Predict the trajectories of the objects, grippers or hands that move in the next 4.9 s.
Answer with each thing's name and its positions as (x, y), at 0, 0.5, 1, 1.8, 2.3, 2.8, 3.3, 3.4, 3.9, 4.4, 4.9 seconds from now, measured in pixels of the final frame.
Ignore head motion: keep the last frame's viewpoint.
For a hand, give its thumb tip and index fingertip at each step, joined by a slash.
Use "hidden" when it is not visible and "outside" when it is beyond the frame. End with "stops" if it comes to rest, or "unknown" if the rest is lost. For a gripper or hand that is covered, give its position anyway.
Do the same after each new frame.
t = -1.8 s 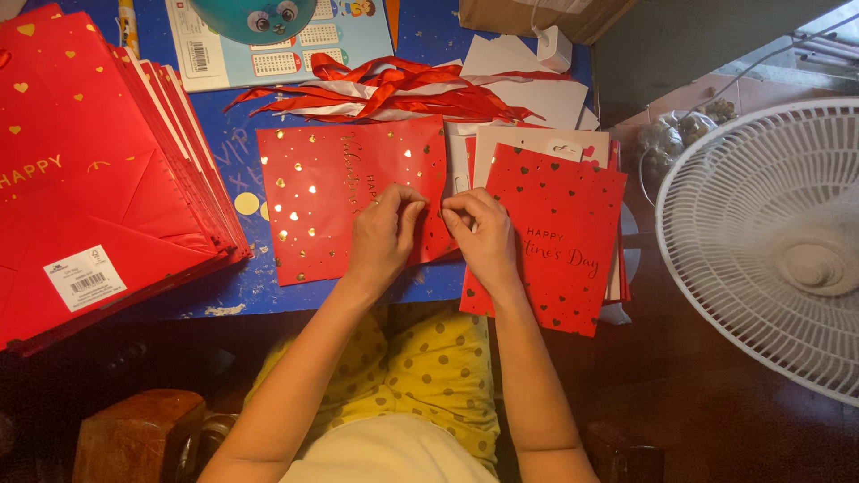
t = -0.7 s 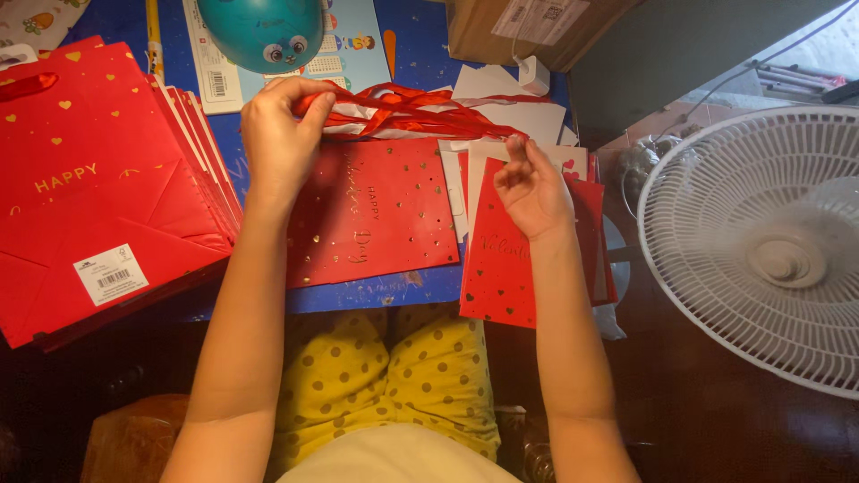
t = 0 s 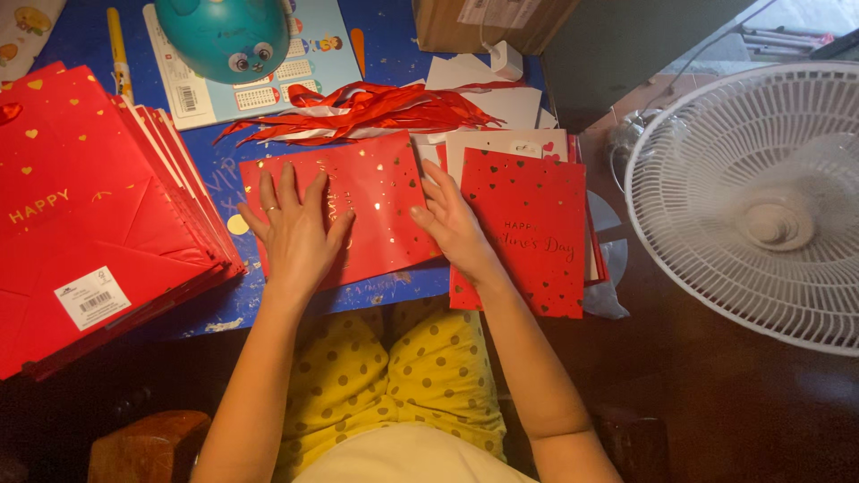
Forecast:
red Valentine's gift bag: (342, 212) (380, 242) (387, 272) (500, 223) (452, 206) (442, 221) (453, 205) (451, 197) (471, 223) hidden hidden
red Valentine's gift bag: (521, 233) (521, 233) (521, 233) (521, 233) (579, 190) (584, 190) (566, 198) (562, 202) (582, 175) (477, 219) (513, 215)
left hand: (351, 217)/(321, 176) (351, 203)/(311, 146) (303, 200)/(294, 200) (450, 212)/(446, 176) (394, 208)/(386, 168) (385, 214)/(383, 188) (388, 208)/(388, 183) (385, 206)/(386, 183) (420, 222)/(413, 194) (446, 227)/(400, 187) (491, 242)/(456, 184)
right hand: (411, 213)/(425, 163) (475, 244)/(483, 172) (485, 236)/(508, 185) (511, 249)/(540, 207) (538, 218)/(545, 199) (534, 192)/(542, 165) (482, 206)/(486, 187) (478, 205)/(483, 190) (574, 171)/(584, 178) (506, 224)/(554, 192) (538, 226)/(576, 204)

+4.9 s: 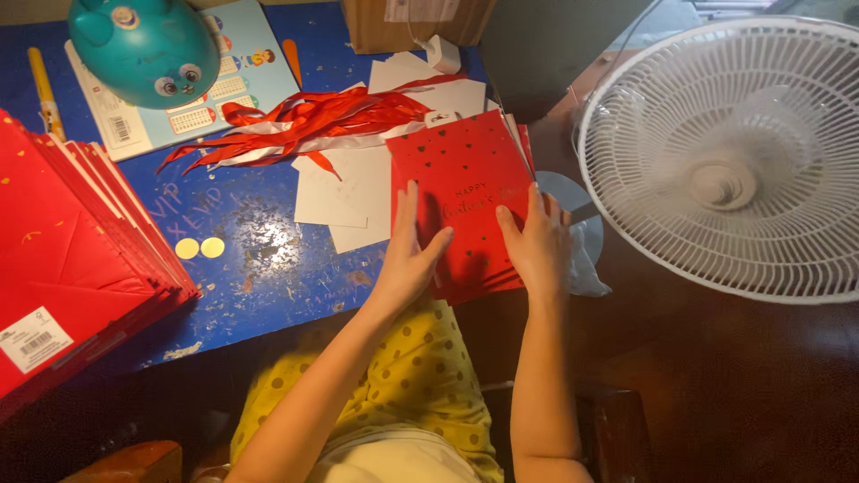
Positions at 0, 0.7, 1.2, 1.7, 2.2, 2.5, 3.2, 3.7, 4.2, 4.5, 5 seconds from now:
red Valentine's gift bag: (40, 268) (40, 268) outside (25, 223) (294, 233) (316, 249) (305, 260) stops
red ribbon handle: hidden outside outside outside (301, 145) (347, 186) (331, 200) (342, 203) (325, 192) (330, 202) (337, 201)
left hand: (449, 233)/(408, 180) (292, 249)/(265, 202) (154, 274)/(85, 239) (153, 272)/(114, 239) (313, 353)/(311, 318) (314, 301)/(317, 267) (346, 217)/(340, 209) (341, 221)/(333, 222) (343, 220)/(337, 192) (346, 218)/(339, 208) (345, 223)/(331, 220)
right hand: (496, 212)/(532, 186) (299, 226)/(284, 192) (148, 274)/(112, 228) (176, 222)/(153, 180) (359, 177)/(359, 147) (384, 224)/(386, 198) (362, 224)/(361, 210) (359, 218)/(362, 202) (367, 215)/(368, 201) (364, 218)/(365, 205) (362, 221)/(377, 195)

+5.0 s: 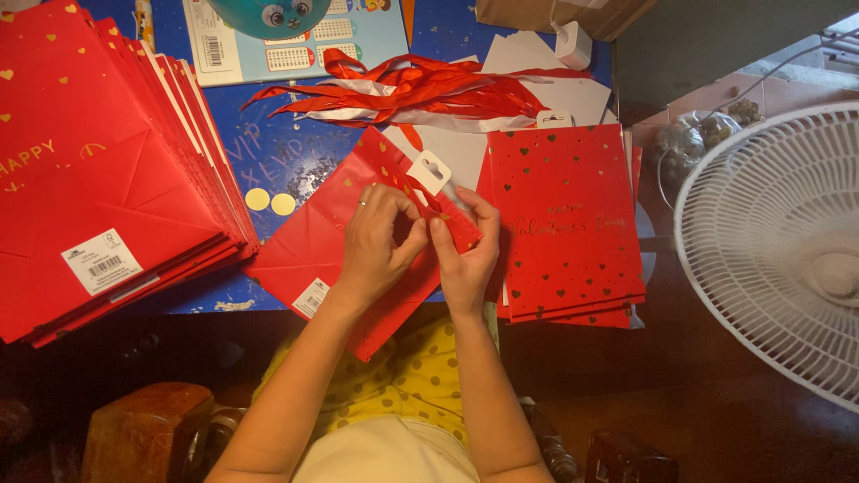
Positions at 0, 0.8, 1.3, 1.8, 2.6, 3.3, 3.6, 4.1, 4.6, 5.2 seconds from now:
red Valentine's gift bag: (362, 243) (362, 245) (358, 259) (361, 264) stops
red ribbon handle: (417, 195) (423, 201) (438, 218) (429, 224) (417, 227) (401, 227) (411, 251) (389, 246) (397, 246) (400, 246)
left hand: (421, 220)/(408, 214) (421, 218)/(412, 212) (425, 222)/(423, 214) (421, 221)/(419, 217) (420, 234)/(414, 234) (417, 226)/(412, 220) (444, 264)/(430, 237) (415, 233)/(419, 224) (433, 245)/(421, 241) (433, 251)/(428, 241)
right hand: (437, 221)/(459, 197) (430, 218)/(440, 203) (446, 248)/(448, 233) (456, 245)/(445, 232) (457, 253)/(445, 243) (450, 254)/(444, 246) (453, 252)/(444, 241) (451, 253)/(442, 240) (451, 251)/(444, 238) (454, 250)/(449, 241)

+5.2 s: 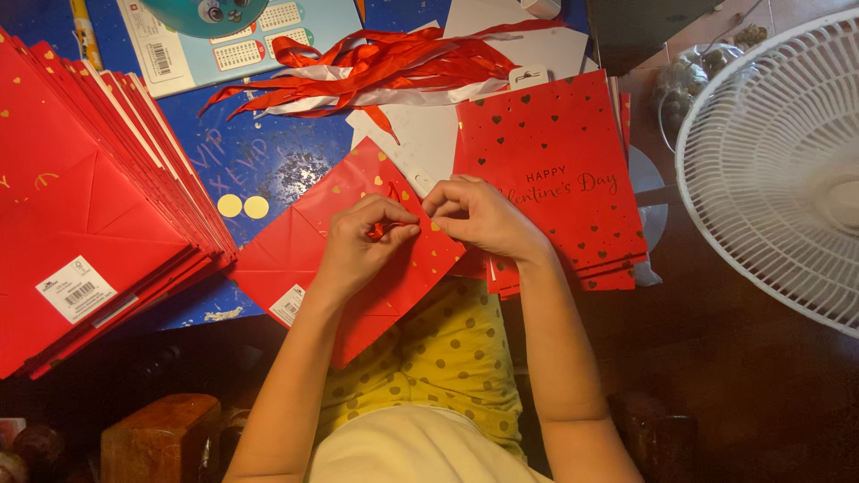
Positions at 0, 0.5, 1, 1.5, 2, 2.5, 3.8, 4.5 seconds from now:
red ribbon handle: (380, 229) (380, 234) (379, 235) (380, 234) (384, 238) (382, 219) (364, 212) (380, 183)
left hand: (417, 230)/(410, 220) (415, 237)/(406, 229) (415, 237)/(405, 232) (410, 229)/(398, 226) (414, 236)/(399, 232) (368, 195)/(359, 182) (382, 192)/(378, 191) (410, 184)/(383, 149)
right hand: (439, 225)/(433, 218) (438, 230)/(430, 218) (439, 232)/(429, 224) (433, 225)/(428, 222) (437, 227)/(434, 218) (427, 204)/(428, 212) (412, 195)/(415, 192) (427, 184)/(431, 188)

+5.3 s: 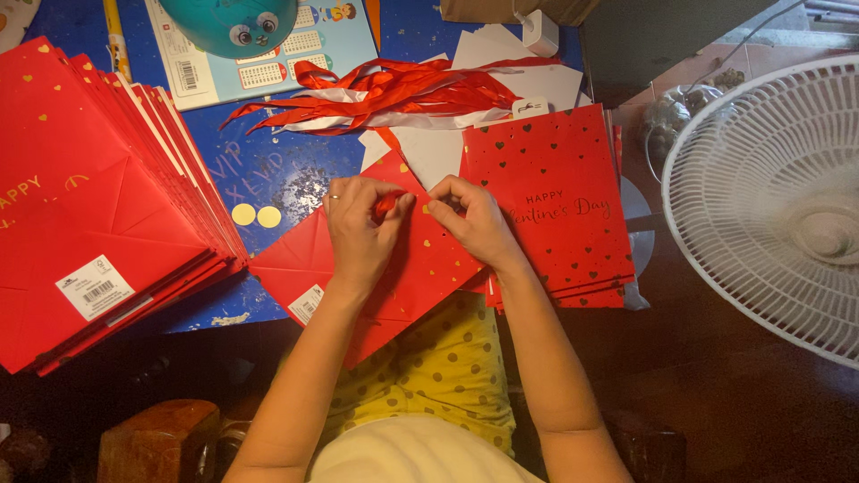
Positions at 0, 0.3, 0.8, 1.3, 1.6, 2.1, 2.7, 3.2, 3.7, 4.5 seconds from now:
red Valentine's gift bag: (366, 255) (366, 256) (366, 257) (365, 255) (364, 252) (362, 253) (363, 255) (356, 257) (366, 265) (361, 274)
red ribbon handle: (385, 205) (368, 208) (378, 205) (398, 207) (396, 222) (392, 223) (378, 216) (373, 208) (386, 174) hidden
left hand: (412, 199)/(393, 193) (393, 189)/(385, 194) (382, 189)/(381, 187) (404, 210)/(400, 178) (403, 216)/(404, 197) (406, 216)/(402, 204) (403, 202)/(395, 200) (400, 199)/(396, 197) (381, 181)/(382, 166) (367, 201)/(349, 174)
right hand: (431, 205)/(434, 207) (433, 199)/(435, 208) (435, 197)/(421, 187) (433, 206)/(418, 189) (430, 217)/(421, 200) (424, 207)/(422, 198) (427, 205)/(423, 200) (428, 196)/(429, 179) (464, 160)/(459, 156) (416, 211)/(423, 185)

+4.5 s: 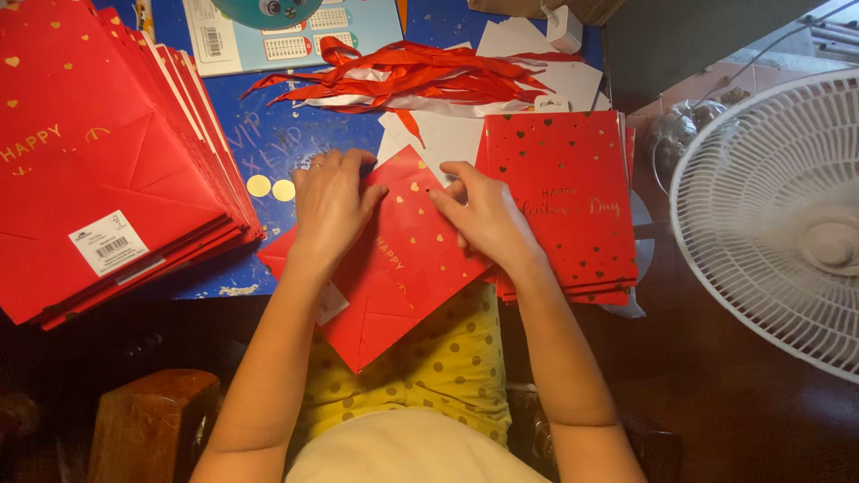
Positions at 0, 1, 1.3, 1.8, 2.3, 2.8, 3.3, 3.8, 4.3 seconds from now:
red Valentine's gift bag: (376, 258) (394, 216) (393, 217) (390, 212) (398, 220) stops
red ribbon handle: hidden (465, 192) (466, 192) (468, 199) (469, 204) (460, 212) (450, 218) (437, 223) (429, 227)
left hand: (384, 187)/(368, 158) (438, 308)/(445, 293) (443, 198)/(436, 194) (467, 188)/(442, 186) (460, 202)/(447, 202) (448, 194)/(458, 189) (450, 199)/(452, 186) (455, 195)/(452, 182) (449, 182)/(441, 176)
right hand: (435, 198)/(442, 174) (503, 212)/(488, 217) (524, 184)/(516, 204) (490, 179)/(482, 170) (491, 188)/(488, 183) (489, 192)/(487, 188) (487, 194)/(486, 190) (491, 196)/(490, 192) (500, 179)/(490, 173)

